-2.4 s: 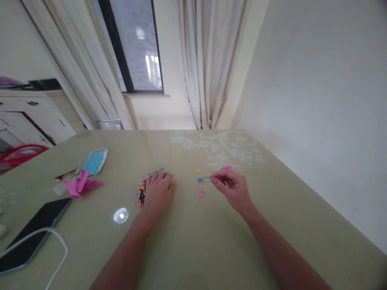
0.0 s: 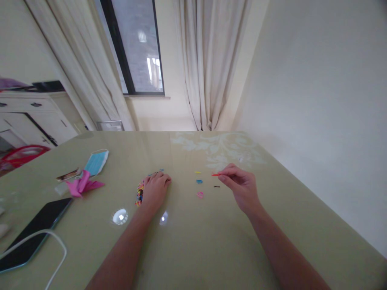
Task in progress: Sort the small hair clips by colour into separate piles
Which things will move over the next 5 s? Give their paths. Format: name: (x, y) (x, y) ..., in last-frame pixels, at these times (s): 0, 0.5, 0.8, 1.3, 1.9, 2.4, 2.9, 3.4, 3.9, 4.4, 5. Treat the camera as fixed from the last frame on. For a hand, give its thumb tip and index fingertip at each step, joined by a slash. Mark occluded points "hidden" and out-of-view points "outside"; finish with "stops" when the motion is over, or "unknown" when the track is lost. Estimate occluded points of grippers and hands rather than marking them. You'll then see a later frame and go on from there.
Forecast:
black hair clip: hidden hidden (180, 179) (193, 183) (210, 175) (217, 175) (217, 187) hidden hidden hidden hidden
pink hair clip: hidden hidden hidden hidden hidden hidden hidden (193, 187) (199, 187) (209, 182) (203, 185)
left hand: (169, 181)/(170, 183) (174, 175)/(174, 178) (179, 177)/(179, 180) (190, 182)/(190, 182) (184, 180)/(186, 183) (167, 181)/(168, 183) (171, 174)/(172, 175) (192, 184)/(193, 182) (200, 189)/(201, 187) (168, 183)/(169, 185) (174, 177)/(176, 178)
right hand: (219, 176)/(219, 175) (216, 171)/(215, 173) (217, 175)/(215, 177) (207, 178)/(206, 176) (213, 178)/(213, 179) (219, 176)/(220, 178) (222, 188)/(221, 190) (204, 188)/(205, 185) (200, 186)/(200, 189) (212, 181)/(210, 183) (205, 186)/(205, 189)

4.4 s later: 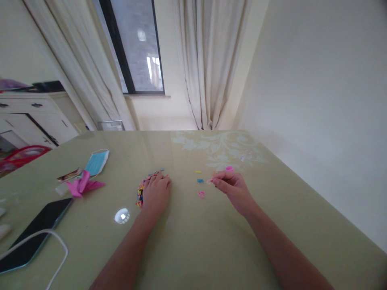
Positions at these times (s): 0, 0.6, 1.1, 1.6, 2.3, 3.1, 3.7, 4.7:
pink hair clip: (210, 181) (204, 185) (201, 193) hidden hidden hidden hidden hidden
yellow hair clip: hidden hidden (184, 177) (197, 189) (215, 174) (202, 171) (198, 172) hidden
orange hair clip: hidden hidden hidden hidden hidden hidden (191, 181) (203, 174)
left hand: (168, 183)/(169, 185) (174, 177)/(177, 177) (185, 180)/(185, 177) (198, 193)/(197, 190) (167, 182)/(167, 184) (172, 177)/(174, 178) (188, 181)/(190, 180) (179, 181)/(180, 175)
right hand: (213, 180)/(211, 183) (206, 185)/(206, 188) (203, 192)/(203, 196) (198, 189)/(197, 189) (217, 175)/(216, 177) (207, 169)/(205, 174) (194, 183)/(194, 178) (206, 175)/(205, 176)

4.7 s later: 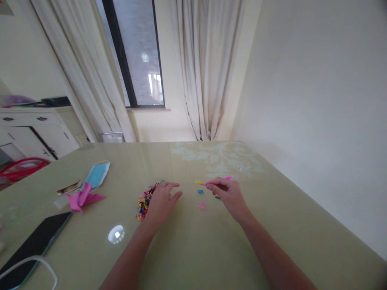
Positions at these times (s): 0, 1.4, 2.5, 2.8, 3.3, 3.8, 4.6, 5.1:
orange hair clip: (203, 184) hidden (214, 184) hidden hidden hidden hidden hidden
orange hair clip: hidden (175, 194) (195, 193) (201, 186) (211, 174) (215, 183) hidden hidden
red hair clip: hidden hidden hidden hidden hidden (186, 187) (198, 193) (207, 185)
left hand: (179, 192)/(180, 186) (175, 185)/(176, 184) (195, 193)/(192, 194) (182, 190)/(183, 191) (173, 191)/(172, 193) (185, 187)/(185, 190) (195, 194)/(195, 193) (179, 192)/(181, 189)
right hand: (206, 185)/(205, 186) (206, 187)/(203, 187) (197, 195)/(194, 195) (204, 188)/(202, 188) (215, 179)/(212, 178) (219, 181)/(215, 183) (199, 191)/(199, 196) (210, 187)/(207, 184)

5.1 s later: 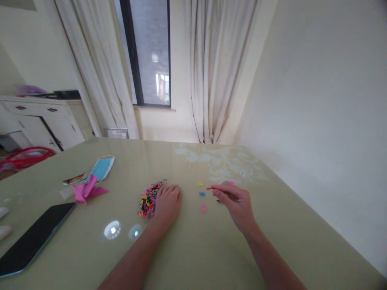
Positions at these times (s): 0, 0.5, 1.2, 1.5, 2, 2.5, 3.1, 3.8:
red hair clip: (210, 188) (212, 188) (217, 182) (217, 181) (217, 181) (217, 183) (218, 183) (217, 186)
right hand: (213, 190)/(210, 187) (215, 191)/(214, 188) (220, 184)/(219, 183) (221, 183)/(219, 182) (220, 183)/(219, 182) (221, 185)/(220, 185) (222, 185)/(222, 185) (220, 185)/(217, 188)

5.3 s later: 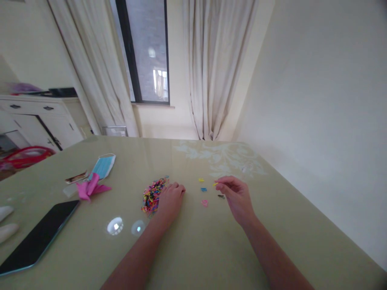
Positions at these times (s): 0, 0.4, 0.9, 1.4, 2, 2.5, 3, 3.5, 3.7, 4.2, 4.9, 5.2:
yellow hair clip: (215, 184) (218, 184) (204, 179) (200, 179) hidden hidden hidden hidden hidden hidden hidden hidden
yellow hair clip: hidden hidden hidden hidden (200, 190) (210, 180) (208, 181) (201, 179) stops
pink hair clip: hidden hidden hidden hidden hidden hidden hidden hidden hidden hidden (202, 193) (211, 187)
left hand: (183, 191)/(184, 194) (183, 191)/(186, 192) (186, 187)/(189, 188) (197, 189)/(197, 189) (198, 192)/(197, 189) (177, 188)/(178, 187) (175, 188)/(177, 191) (179, 184)/(183, 185) (182, 183)/(185, 185) (185, 184)/(187, 185) (201, 194)/(200, 194) (177, 193)/(178, 190)
right hand: (216, 184)/(218, 184) (220, 183)/(221, 182) (203, 173)/(205, 177) (203, 187)/(203, 188) (202, 189)/(202, 190) (214, 181)/(214, 184) (212, 180)/(212, 182) (205, 177)/(203, 180) (201, 182)/(198, 183) (201, 176)/(199, 179) (203, 193)/(199, 195) (215, 186)/(209, 188)

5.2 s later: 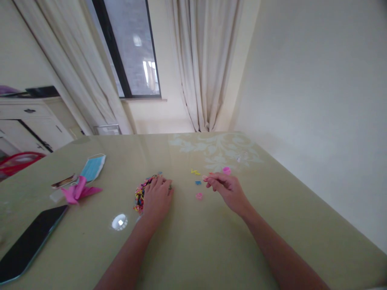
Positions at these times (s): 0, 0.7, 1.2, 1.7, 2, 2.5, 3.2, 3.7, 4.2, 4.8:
pink hair clip: (205, 180) (200, 196) hidden hidden hidden hidden hidden hidden hidden hidden
black hair clip: hidden hidden (196, 189) (197, 192) (203, 183) (215, 184) hidden hidden hidden hidden
black hair clip: hidden hidden hidden (169, 184) (173, 184) (180, 184) (190, 184) (199, 188) (205, 181) (217, 181)
black hair clip: hidden hidden hidden hidden hidden hidden (190, 185) (197, 208) (197, 208) (196, 212)
left hand: (172, 188)/(174, 185) (170, 182)/(171, 183) (195, 190)/(193, 187) (199, 193)/(197, 189) (182, 185)/(183, 184) (171, 182)/(172, 184) (191, 186)/(189, 183) (196, 190)/(195, 190) (196, 194)/(196, 191) (192, 207)/(195, 212)
right hand: (208, 179)/(203, 182) (202, 194)/(200, 198) (197, 191)/(195, 189) (198, 195)/(196, 195) (207, 184)/(206, 185) (218, 182)/(218, 185) (207, 186)/(206, 185) (199, 189)/(198, 190) (207, 184)/(206, 185) (220, 182)/(219, 183)

